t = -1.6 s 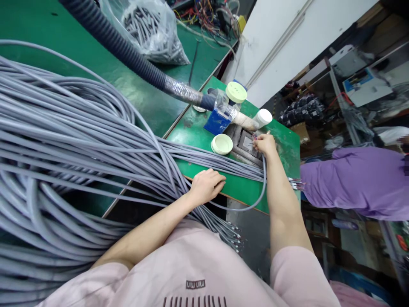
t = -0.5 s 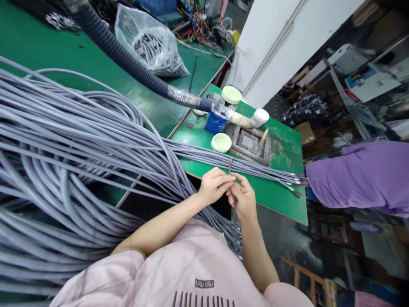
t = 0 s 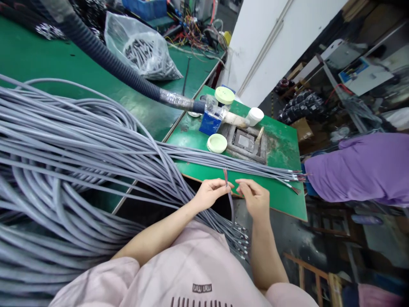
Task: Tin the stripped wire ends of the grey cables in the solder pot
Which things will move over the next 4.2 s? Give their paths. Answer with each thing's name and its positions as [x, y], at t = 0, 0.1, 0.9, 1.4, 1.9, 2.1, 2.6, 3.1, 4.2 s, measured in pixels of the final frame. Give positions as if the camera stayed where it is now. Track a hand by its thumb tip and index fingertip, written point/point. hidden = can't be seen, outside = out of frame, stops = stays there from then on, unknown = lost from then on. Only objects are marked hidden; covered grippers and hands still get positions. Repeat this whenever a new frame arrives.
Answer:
grey cable with stripped end: [231, 206] [233, 211] [233, 216] [229, 212] [234, 214] [288, 215] [276, 194] [260, 181] [270, 174]
left hand: [232, 188]/[232, 190] [235, 193]/[234, 196] [237, 198]/[234, 203] [229, 188]/[229, 191] [224, 180]/[227, 180] [234, 205]/[239, 201] [216, 174]/[216, 171] stops
right hand: [237, 184]/[233, 182] [236, 182]/[234, 183] [231, 183]/[233, 189] [237, 179]/[235, 185] [227, 199]/[222, 192] [277, 171]/[273, 161] [252, 136]/[246, 137] [229, 128]/[227, 131] [266, 129]/[262, 133]

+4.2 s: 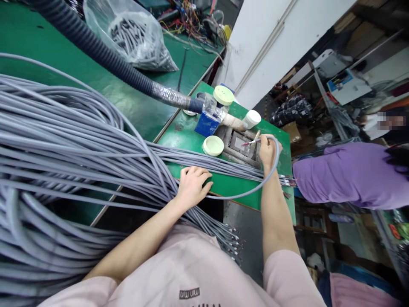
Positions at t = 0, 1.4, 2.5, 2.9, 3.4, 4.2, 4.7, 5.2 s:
grey cable with stripped end: [265, 180] [236, 240] [231, 240] [229, 239] [259, 255] hidden hidden hidden
grey cable with stripped end: hidden hidden hidden hidden hidden hidden [238, 167] [257, 218]
left hand: [212, 182]/[213, 177] [232, 205]/[230, 207] [230, 200]/[227, 209] [227, 196]/[230, 202] [230, 190]/[232, 184] [235, 167]/[231, 165] [237, 168]/[232, 164] [241, 216]/[237, 214]
right hand: [264, 135]/[259, 138] [228, 223]/[229, 219] [223, 224]/[223, 219] [222, 226]/[222, 219] [257, 265]/[246, 248] [216, 244]/[210, 231] [220, 227]/[215, 220] [307, 216]/[291, 199]

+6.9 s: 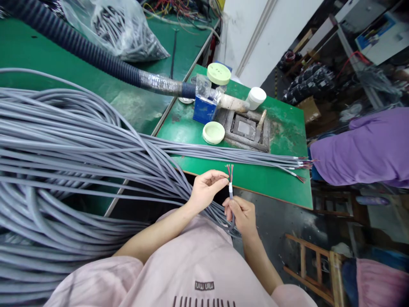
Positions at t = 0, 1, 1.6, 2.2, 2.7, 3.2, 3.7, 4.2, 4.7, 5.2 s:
grey cable with stripped end: [233, 218] [234, 222] [238, 205] [242, 184] [241, 183] [249, 180] [249, 177] [249, 180] [241, 184] [249, 178]
left hand: [230, 180]/[227, 178] [235, 193]/[233, 196] [230, 181]/[225, 183] [216, 168]/[215, 168] stops
right hand: [229, 201]/[223, 208] [236, 188]/[225, 191] [236, 178]/[234, 187] [222, 130]/[225, 138] [217, 129]/[219, 135] [247, 126]/[248, 132] [251, 129]/[250, 132] [247, 125]/[246, 131] [216, 130]/[216, 134] [247, 124]/[246, 128]

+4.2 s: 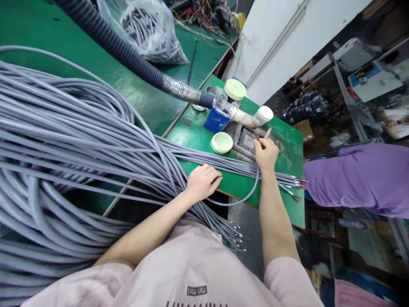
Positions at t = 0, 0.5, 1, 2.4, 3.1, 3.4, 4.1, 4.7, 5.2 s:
grey cable with stripped end: [251, 194] [243, 196] [250, 191] [242, 205] [235, 225] [235, 225] [233, 232] [227, 236] [222, 230]
left hand: [222, 177]/[220, 178] [221, 178]/[219, 178] [221, 178]/[219, 178] [226, 181]/[224, 179] [234, 196]/[235, 195] [232, 194]/[233, 188] [241, 217]/[238, 221] [240, 222]/[238, 227] [229, 209]/[229, 215]
right hand: [255, 140]/[253, 146] [225, 141]/[224, 144] [254, 139]/[253, 142] [243, 175]/[243, 185] [233, 198]/[232, 187] [234, 201]/[237, 185] [240, 194]/[236, 203] [247, 202]/[236, 198] [237, 197]/[237, 201]

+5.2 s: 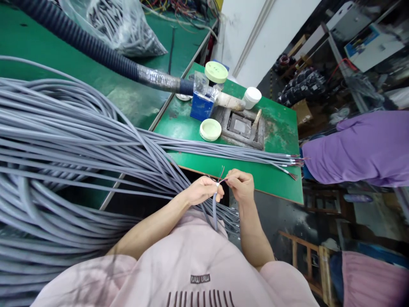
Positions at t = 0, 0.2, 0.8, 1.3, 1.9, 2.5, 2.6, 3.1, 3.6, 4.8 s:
grey cable with stripped end: [215, 210] [216, 209] [224, 207] [221, 201] [221, 206] [221, 206] [221, 206] [240, 200] [281, 175] [265, 157]
left hand: [219, 189]/[221, 196] [219, 188]/[221, 193] [227, 193]/[226, 197] [220, 181]/[224, 182] [222, 188]/[225, 189] [222, 189]/[225, 190] [221, 187]/[224, 188] [215, 170]/[221, 168] [221, 179]/[226, 176] [217, 179]/[222, 175]
right hand: [228, 178]/[228, 182] [237, 177]/[238, 185] [224, 175]/[223, 181] [232, 182]/[227, 176] [222, 170]/[220, 172] [217, 169]/[216, 171] [217, 168]/[216, 169] [229, 179]/[226, 171] [261, 118]/[253, 118] [239, 103]/[233, 108]

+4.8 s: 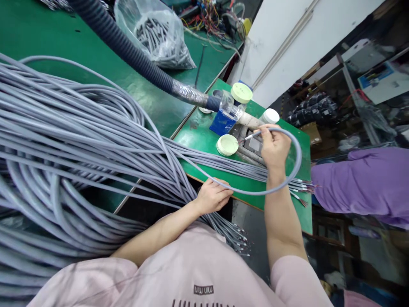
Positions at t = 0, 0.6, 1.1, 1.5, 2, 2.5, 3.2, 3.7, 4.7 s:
grey cable with stripped end: [284, 184] [278, 173] [281, 175] [267, 242] [249, 258] [243, 250] [250, 241] [248, 240] hidden
left hand: [229, 196]/[234, 193] [229, 196]/[235, 194] [232, 200]/[236, 199] [241, 197]/[247, 193] [248, 216]/[251, 216] [251, 214]/[238, 219] [248, 207]/[238, 217] [246, 206]/[238, 217] [231, 165]/[232, 158]
right hand: [264, 128]/[257, 131] [280, 134]/[275, 135] [284, 135]/[277, 136] [255, 219]/[253, 214] [247, 244]/[244, 240] [246, 241]/[240, 236] [243, 234]/[238, 231] [243, 233]/[238, 230] [265, 238]/[262, 230]

